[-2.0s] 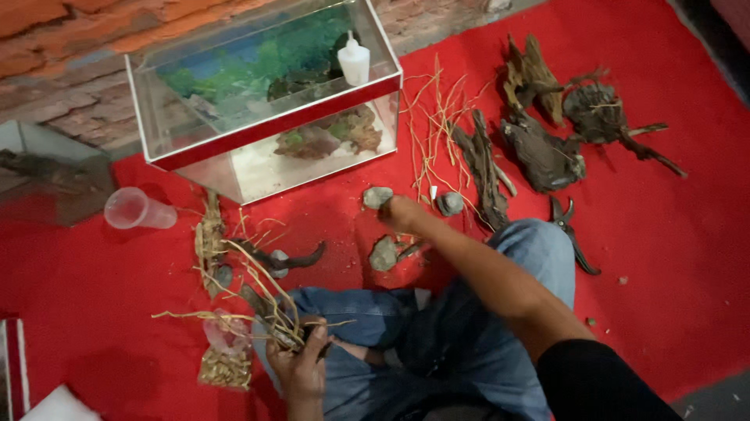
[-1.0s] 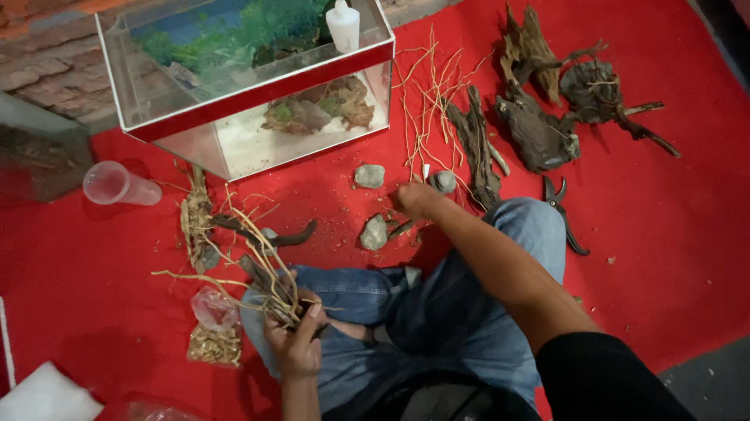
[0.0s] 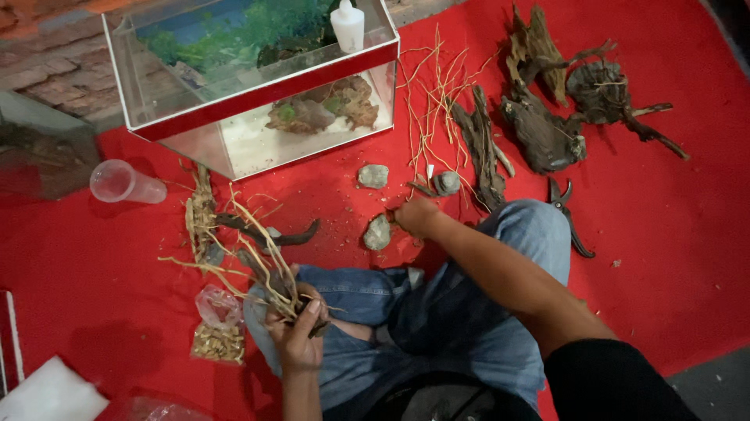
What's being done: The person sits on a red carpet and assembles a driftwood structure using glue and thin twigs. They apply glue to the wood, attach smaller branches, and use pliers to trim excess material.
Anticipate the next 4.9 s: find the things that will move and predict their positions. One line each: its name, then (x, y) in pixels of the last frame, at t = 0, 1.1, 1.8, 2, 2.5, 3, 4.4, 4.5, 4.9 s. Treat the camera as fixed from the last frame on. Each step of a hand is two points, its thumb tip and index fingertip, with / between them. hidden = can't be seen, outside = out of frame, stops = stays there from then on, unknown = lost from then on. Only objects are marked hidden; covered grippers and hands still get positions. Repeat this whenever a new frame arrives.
driftwood structure with thin twigs: (281, 292) (275, 302) (261, 305) (267, 297) (299, 259) (318, 235) (296, 242) (296, 240) (313, 239)
left hand: (314, 302)/(294, 268) (306, 306)/(287, 275) (294, 312)/(277, 280) (302, 304)/(282, 275) (332, 275)/(322, 246) (357, 239)/(343, 229) (343, 241)/(334, 234) (340, 243)/(340, 239) (356, 243)/(343, 236)
right hand: (405, 220)/(407, 221) (364, 215)/(360, 219) (357, 204)/(356, 204) (365, 194)/(360, 186) (380, 187)/(378, 184) (373, 226)/(368, 221) (375, 223)/(369, 220) (379, 217)/(373, 215) (361, 244)/(357, 241)

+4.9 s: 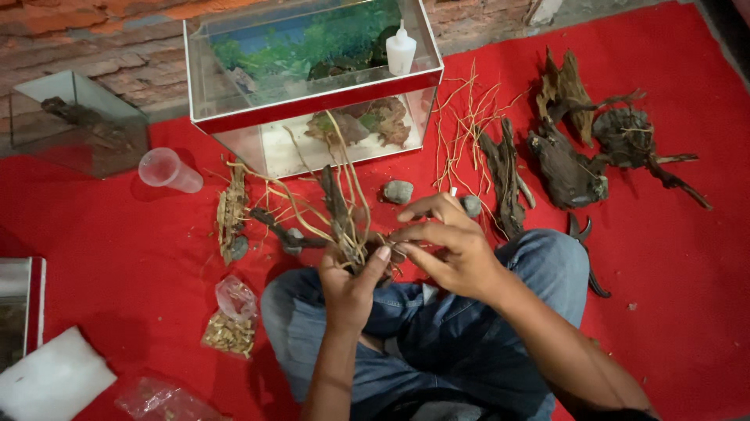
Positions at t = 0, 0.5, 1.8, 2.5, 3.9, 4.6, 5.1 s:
driftwood structure with thin twigs: (349, 236) (354, 236) (360, 237) (353, 233) (365, 233) (386, 256) (395, 258)
left hand: (389, 245)/(377, 236) (390, 248)/(374, 229) (400, 251)/(384, 233) (392, 250)/(377, 232) (404, 245)/(384, 219) (407, 292)/(409, 275) (416, 298)/(414, 269)
right hand: (397, 243)/(394, 240) (396, 250)/(396, 248) (416, 251)/(416, 251) (403, 267)/(404, 268) (406, 274)/(405, 273) (447, 217)/(443, 215) (441, 201)/(440, 197)

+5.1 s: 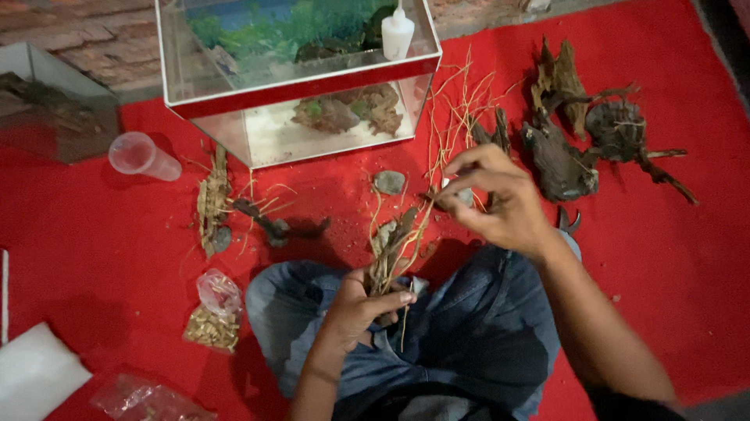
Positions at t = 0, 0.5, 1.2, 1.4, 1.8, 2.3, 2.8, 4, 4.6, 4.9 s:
driftwood structure with thin twigs: (389, 255) (398, 267) (396, 267) (396, 266) (393, 267) (382, 254) (384, 246) (388, 256) (380, 249) (338, 252)
thin pale twig: (404, 326) (412, 329) (409, 329) (408, 330) (407, 328) (403, 315) (410, 297) (466, 200) (480, 185) (462, 193)
left hand: (411, 297)/(408, 266) (417, 301)/(411, 283) (418, 300)/(413, 271) (417, 301)/(411, 270) (416, 300)/(409, 270) (411, 285)/(404, 273) (412, 276)/(412, 275) (417, 282)/(408, 256) (407, 275)/(395, 264) (362, 257)/(359, 266)
right hand: (441, 199)/(440, 195) (420, 231)/(420, 223) (418, 226)/(415, 217) (418, 222)/(415, 216) (418, 221)/(414, 214) (454, 199)/(451, 199) (407, 323)/(407, 314) (449, 209)/(451, 204) (461, 194)/(464, 189) (459, 185)/(464, 189)

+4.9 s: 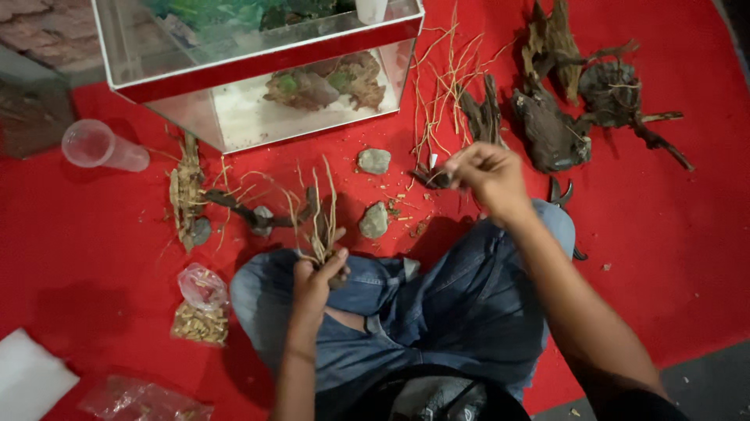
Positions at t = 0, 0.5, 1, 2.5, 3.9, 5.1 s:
thin pale twig: (451, 171) (377, 209) (367, 210) (382, 225) (398, 215) (398, 221)
left hand: (347, 244)/(346, 254) (353, 248)/(347, 261) (356, 259)/(351, 263) (371, 236)/(346, 220) (368, 242)/(346, 221) (377, 249)/(366, 231)
right hand: (447, 163)/(452, 166) (380, 216)/(379, 215) (374, 217)/(372, 215) (378, 236)/(377, 235) (397, 224)/(403, 235) (395, 219)/(394, 222)

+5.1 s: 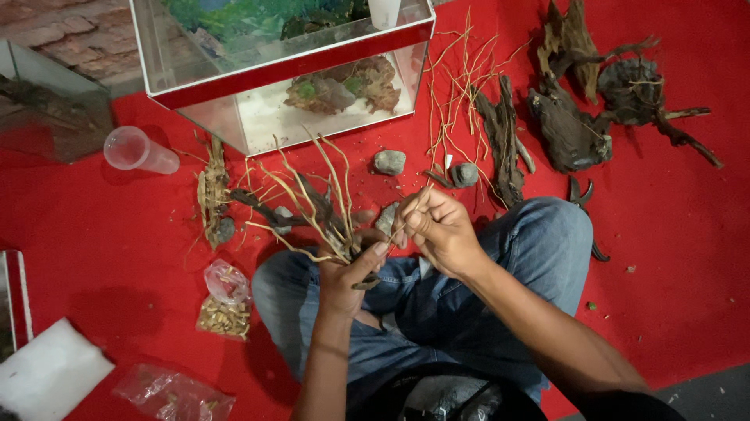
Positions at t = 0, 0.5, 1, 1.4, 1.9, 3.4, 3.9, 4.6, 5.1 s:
driftwood structure with thin twigs: (337, 234) (337, 235) (358, 236) (365, 240) (365, 241) (378, 236) (378, 232) (376, 242) (375, 248)
thin pale twig: (408, 215) (409, 216) (434, 209) (448, 199) (432, 198) (401, 198) (396, 199) (410, 205) (412, 212)
left hand: (387, 243)/(377, 226) (385, 246)/(375, 220) (390, 252)/(357, 229) (398, 241)/(360, 212) (390, 247)/(348, 219) (403, 257)/(383, 245) (404, 253)/(386, 244) (408, 265)/(343, 211) (411, 270)/(335, 217)
right hand: (405, 213)/(404, 217) (412, 209)/(408, 211) (447, 198)/(441, 200) (457, 193)/(454, 195) (439, 194)/(442, 199) (401, 187)/(405, 186) (396, 190)/(401, 191) (416, 204)/(419, 202) (419, 212)/(420, 208)

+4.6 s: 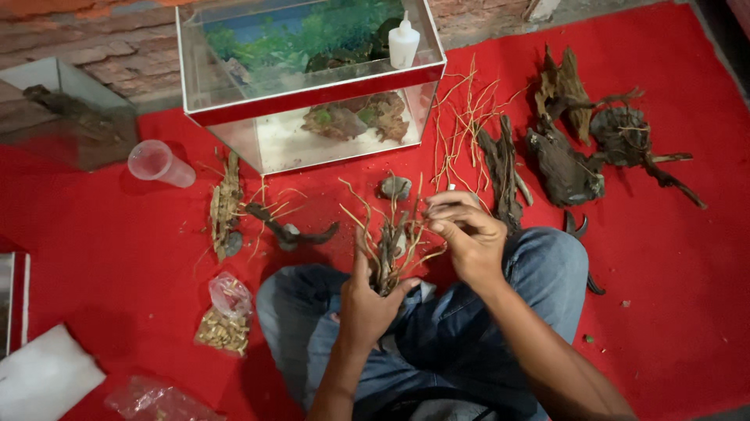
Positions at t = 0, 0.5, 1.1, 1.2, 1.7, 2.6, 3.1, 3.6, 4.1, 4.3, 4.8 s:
driftwood structure with thin twigs: (387, 257) (387, 262) (386, 264) (385, 263) (386, 263) (384, 249) (395, 252) (420, 278) (417, 274) (407, 263) (402, 273)
thin pale twig: (423, 222) (425, 228) (428, 227) (427, 227) (424, 221) (417, 212) (444, 209) (483, 228) (476, 219) (470, 217) (460, 226)
left hand: (416, 281)/(358, 226) (419, 285)/(351, 230) (421, 285)/(365, 225) (419, 286)/(364, 225) (419, 284)/(355, 228) (404, 258)/(364, 230) (424, 258)/(371, 232) (454, 280)/(392, 252) (447, 277)/(390, 245) (437, 268)/(383, 245) (447, 275)/(400, 240)
right hand: (428, 221)/(431, 219) (432, 228)/(433, 224) (433, 228)/(434, 225) (434, 226)/(435, 223) (428, 223)/(429, 219) (424, 204)/(425, 204) (464, 203)/(461, 192) (511, 214)/(507, 207) (496, 206)/(499, 201) (490, 209)/(489, 201) (466, 232)/(469, 224)

